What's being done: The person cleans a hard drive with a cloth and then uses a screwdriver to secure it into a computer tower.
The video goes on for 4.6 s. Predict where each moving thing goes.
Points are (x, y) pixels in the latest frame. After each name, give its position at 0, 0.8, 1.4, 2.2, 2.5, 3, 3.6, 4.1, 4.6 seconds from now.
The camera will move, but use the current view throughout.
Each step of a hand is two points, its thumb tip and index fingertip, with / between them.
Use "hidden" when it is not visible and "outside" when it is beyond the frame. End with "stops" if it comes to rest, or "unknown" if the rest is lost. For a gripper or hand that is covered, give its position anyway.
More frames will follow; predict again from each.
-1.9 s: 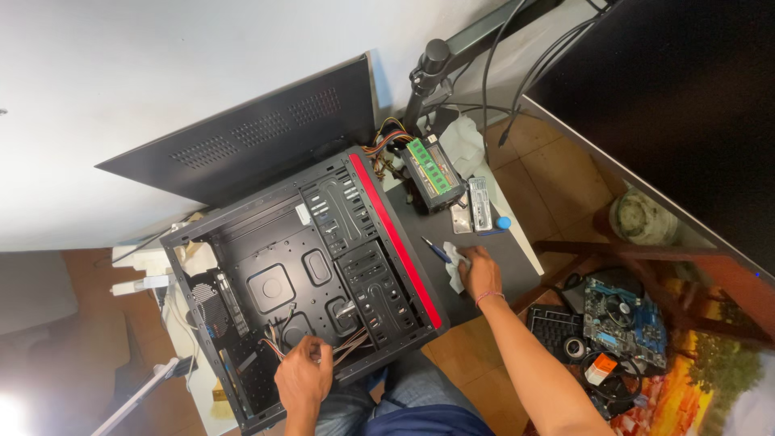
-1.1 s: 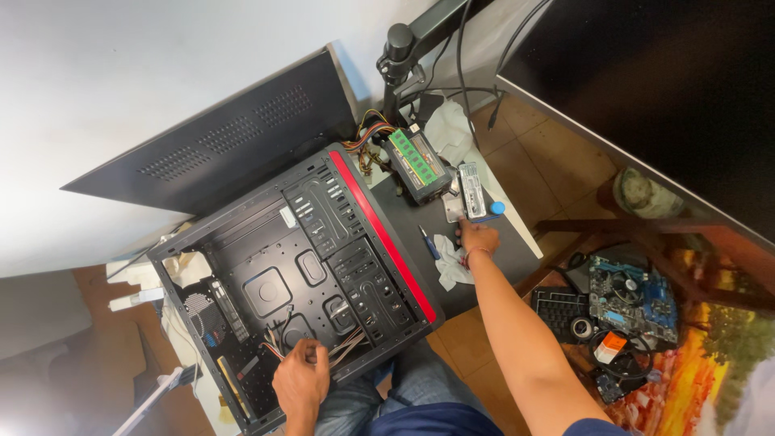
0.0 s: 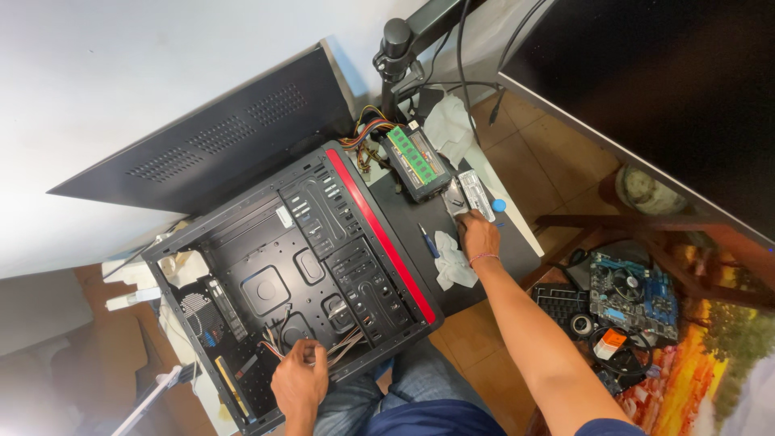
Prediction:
right hand: (461, 223)/(457, 220) (486, 221)/(473, 218) (476, 233)/(481, 229) (461, 217)/(463, 205) (458, 209)/(462, 202) (467, 203)/(459, 192) (453, 281)/(459, 270) (464, 259)/(471, 255) (454, 253)/(470, 248)

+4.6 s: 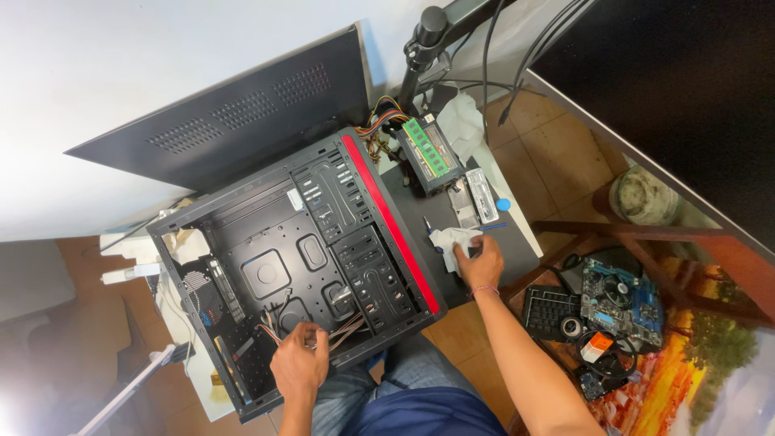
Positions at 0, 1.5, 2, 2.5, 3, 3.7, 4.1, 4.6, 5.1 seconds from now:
crumpled white cloth: (454, 243) (453, 253) (453, 253) (453, 253) (453, 253) (452, 249) (454, 234) (421, 232) (421, 232)
left hand: (320, 330)/(316, 331) (320, 328)/(314, 330) (320, 325)/(314, 327) (318, 326)/(314, 327) (318, 326)/(314, 328) (319, 328)/(314, 328) (321, 329)/(316, 329) (319, 328)/(315, 328) (344, 319)/(340, 316)
right hand: (456, 246)/(473, 242) (470, 218)/(470, 217) (466, 208)/(461, 210) (479, 212)/(470, 214) (483, 212)/(485, 208) (477, 236)/(482, 231) (463, 243)/(466, 238) (466, 253)/(463, 249) (467, 368)/(463, 366)

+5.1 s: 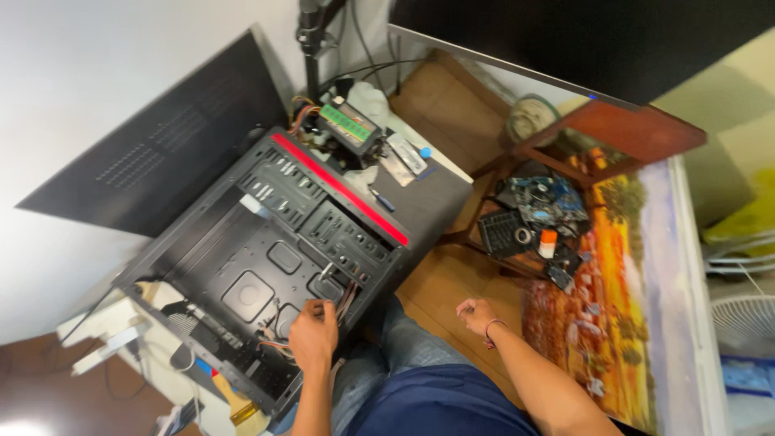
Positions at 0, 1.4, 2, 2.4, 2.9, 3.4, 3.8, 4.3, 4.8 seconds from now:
hard drive: hidden hidden hidden hidden (406, 246) (336, 307) (337, 287) (345, 254) (332, 260)
left hand: (328, 302)/(323, 304) (298, 313)/(284, 318) (298, 317)/(286, 322) (328, 326)/(320, 331) (348, 307)/(346, 303) (302, 309)/(291, 295) (298, 304)/(300, 291) (344, 316)/(280, 311) (317, 288)/(280, 270)
right hand: (456, 309)/(453, 310) (433, 232)/(436, 221) (444, 230)/(447, 214) (449, 238)/(454, 216) (427, 253)/(421, 220) (338, 287)/(335, 304) (338, 248)/(354, 282) (358, 199)/(337, 248) (360, 215)/(311, 230)

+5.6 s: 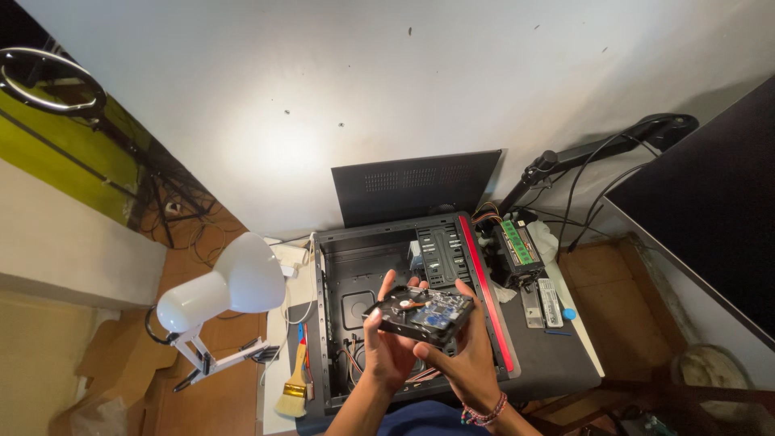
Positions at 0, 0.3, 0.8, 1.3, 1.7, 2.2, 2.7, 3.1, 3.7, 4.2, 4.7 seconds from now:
hard drive: (421, 314) (414, 312) (426, 318) (424, 326) (424, 333) (430, 331) (432, 332) (432, 327) (417, 341) stops
left hand: (375, 307)/(391, 274) (376, 318)/(381, 265) (401, 357)/(403, 271) (415, 368)/(431, 281) (418, 375)/(428, 282) (430, 372)/(435, 292) (430, 371)/(430, 290) (427, 364)/(427, 287) (419, 382)/(419, 296) (417, 375)/(413, 295) (408, 364)/(415, 308)
right hand: (414, 350)/(455, 284) (419, 347)/(446, 288) (406, 351)/(446, 282) (407, 369)/(440, 283) (409, 378)/(434, 290) (415, 377)/(441, 289) (451, 380)/(461, 296) (450, 369)/(457, 293) (431, 371)/(433, 290) (425, 359)/(416, 293) (406, 376)/(425, 294)

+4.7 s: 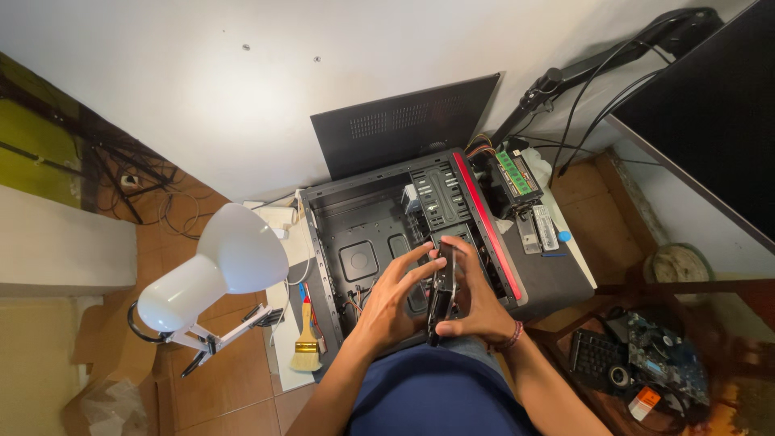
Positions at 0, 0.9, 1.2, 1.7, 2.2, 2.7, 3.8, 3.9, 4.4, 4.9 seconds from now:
hard drive: (441, 291) (432, 289) (416, 289) (415, 314) (417, 310) (423, 302) (424, 310) (424, 311) (428, 310) (432, 307)
left hand: (435, 315)/(439, 260) (430, 288)/(436, 267) (414, 296)/(413, 271) (406, 327)/(409, 302) (413, 321)/(408, 296) (423, 309)/(407, 280) (421, 321)/(412, 291) (422, 321)/(414, 291) (424, 321)/(418, 293) (432, 318)/(421, 290)
right hand: (441, 331)/(442, 241) (408, 322)/(458, 249) (444, 307)/(479, 226) (520, 291)/(535, 260) (514, 303)/(520, 276) (495, 306)/(499, 279) (485, 310)/(483, 287) (485, 311)/(484, 289) (488, 315)/(484, 293) (487, 317)/(484, 296)

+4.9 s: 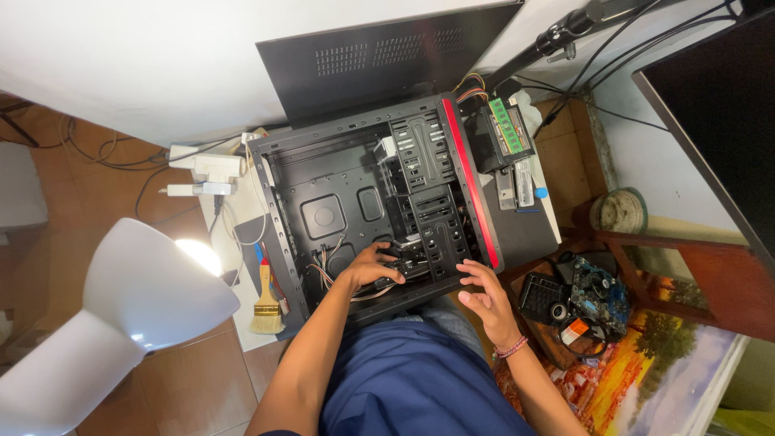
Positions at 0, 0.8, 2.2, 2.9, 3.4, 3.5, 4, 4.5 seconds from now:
left hand: (399, 281)/(387, 245) (415, 276)/(392, 235) (402, 283)/(377, 243) (405, 280)/(374, 240) (407, 282)/(375, 238) (404, 281)/(374, 239) (403, 286)/(389, 261) (384, 292)/(377, 267)
right hand: (463, 295)/(460, 269) (463, 295)/(460, 268) (469, 287)/(464, 263) (482, 285)/(474, 260) stops

